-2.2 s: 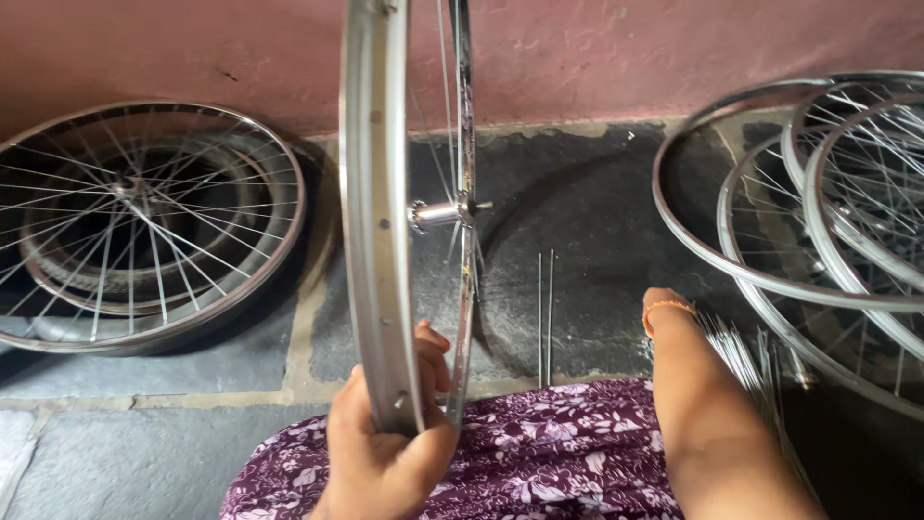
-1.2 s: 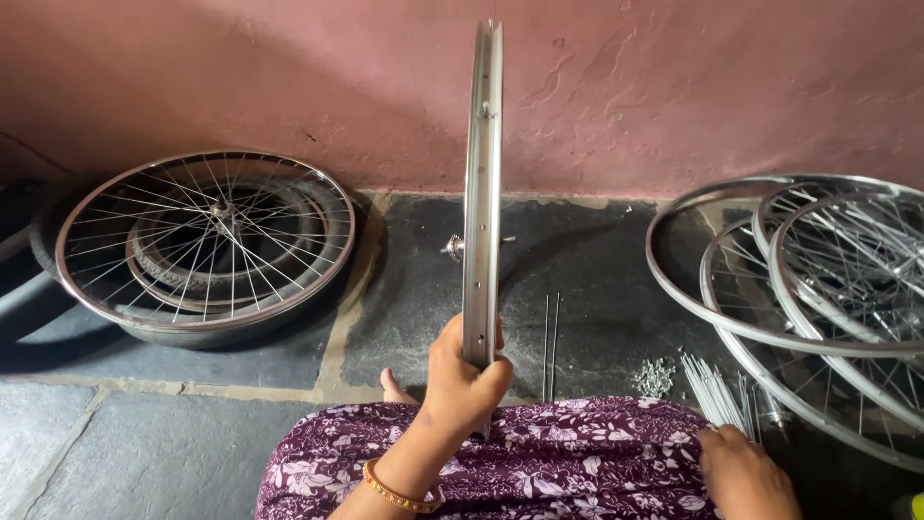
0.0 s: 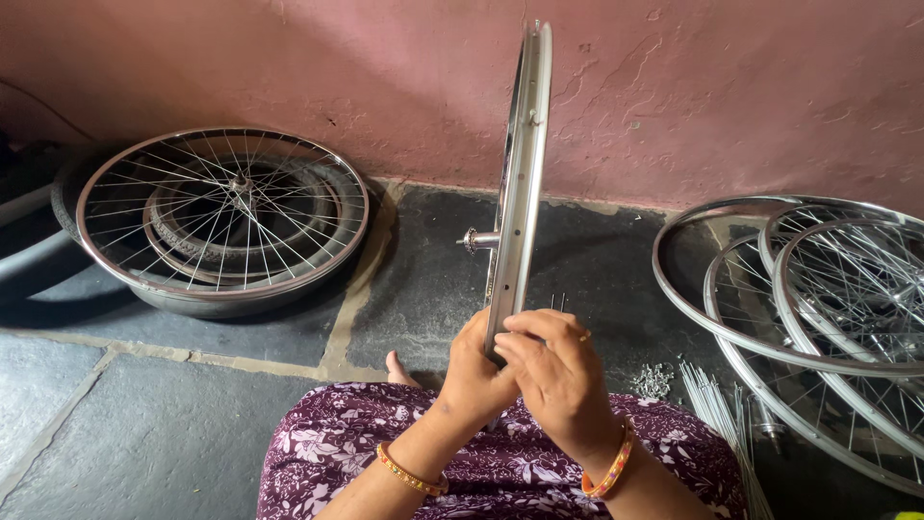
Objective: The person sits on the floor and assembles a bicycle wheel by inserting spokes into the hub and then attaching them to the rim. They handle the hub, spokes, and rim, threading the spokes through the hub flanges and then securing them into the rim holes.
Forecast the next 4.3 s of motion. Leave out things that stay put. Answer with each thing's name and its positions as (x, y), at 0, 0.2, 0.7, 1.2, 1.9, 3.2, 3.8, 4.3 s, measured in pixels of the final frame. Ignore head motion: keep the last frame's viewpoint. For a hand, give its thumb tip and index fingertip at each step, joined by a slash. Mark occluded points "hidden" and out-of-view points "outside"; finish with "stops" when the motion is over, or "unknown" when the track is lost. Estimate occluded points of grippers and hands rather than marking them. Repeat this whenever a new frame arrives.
partly laced silver bicycle wheel: (515, 224) (515, 221) (513, 222) (512, 223) (508, 225) (488, 232) (497, 208) (510, 242)
left hand: (529, 346)/(522, 324) (529, 350)/(523, 326) (524, 352)/(517, 331) (523, 356)/(515, 336) (519, 359)/(510, 340) (484, 375)/(492, 346) (487, 318)/(474, 300) (517, 305)/(497, 284)
right hand: (503, 351)/(505, 339) (499, 353)/(503, 335) (498, 360)/(501, 342) (502, 366)/(495, 348) (500, 372)/(493, 353) (506, 259)/(513, 271) (506, 292)/(498, 299) (535, 312)/(524, 318)

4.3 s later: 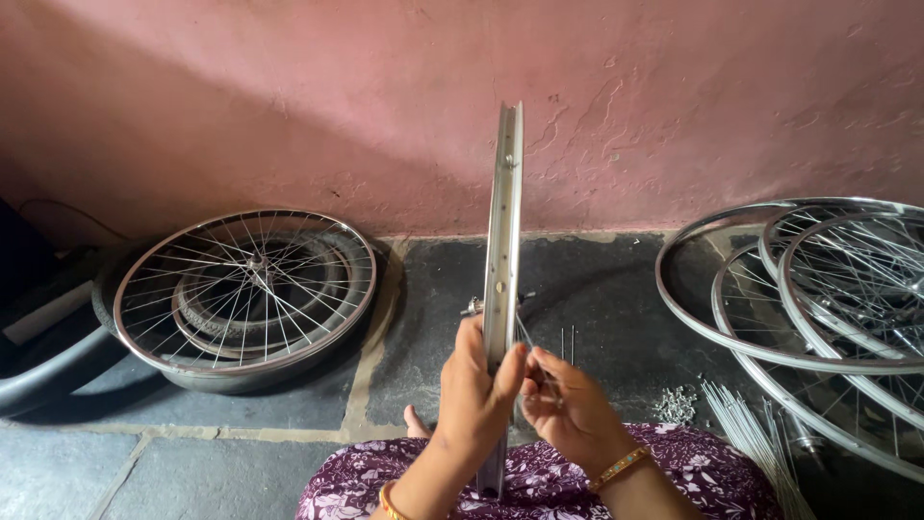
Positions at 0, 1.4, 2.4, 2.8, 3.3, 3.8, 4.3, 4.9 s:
partly laced silver bicycle wheel: (502, 289) (504, 288) (485, 286) (481, 283) (487, 277) (498, 273) (505, 272) (512, 271)
left hand: (518, 349)/(496, 331) (527, 402)/(508, 393) (499, 436)/(503, 377) (495, 446)/(498, 380) (499, 440)/(504, 379) (512, 414)/(510, 372) (527, 399)/(527, 369) (542, 388)/(532, 370)
right hand: (541, 352)/(532, 359) (520, 355)/(504, 355) (661, 407)/(655, 404) (677, 409)/(675, 407) (677, 404)/(677, 404) (618, 341)/(611, 336) (527, 380)/(543, 361) (515, 387)/(525, 372)

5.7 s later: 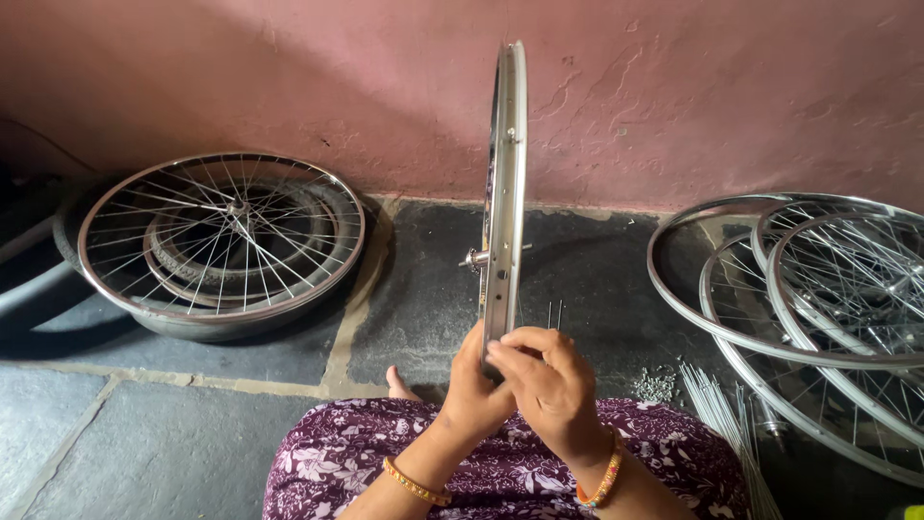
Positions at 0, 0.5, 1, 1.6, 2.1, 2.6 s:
partly laced silver bicycle wheel: (504, 238) (502, 239) (500, 240) (495, 251) (472, 256) (472, 252)
small metal spoke nipple: hidden hidden hidden (484, 374) (450, 373) (449, 374)
left hand: (524, 364)/(515, 337) (523, 370)/(514, 341) (521, 369)/(512, 341) (507, 392)/(506, 352) (476, 403)/(483, 349) (473, 399)/(480, 342)
right hand: (494, 363)/(498, 347) (481, 375)/(496, 351) (483, 374)/(487, 355) (501, 369)/(518, 361) (493, 310)/(504, 304) (492, 290)/(497, 298)

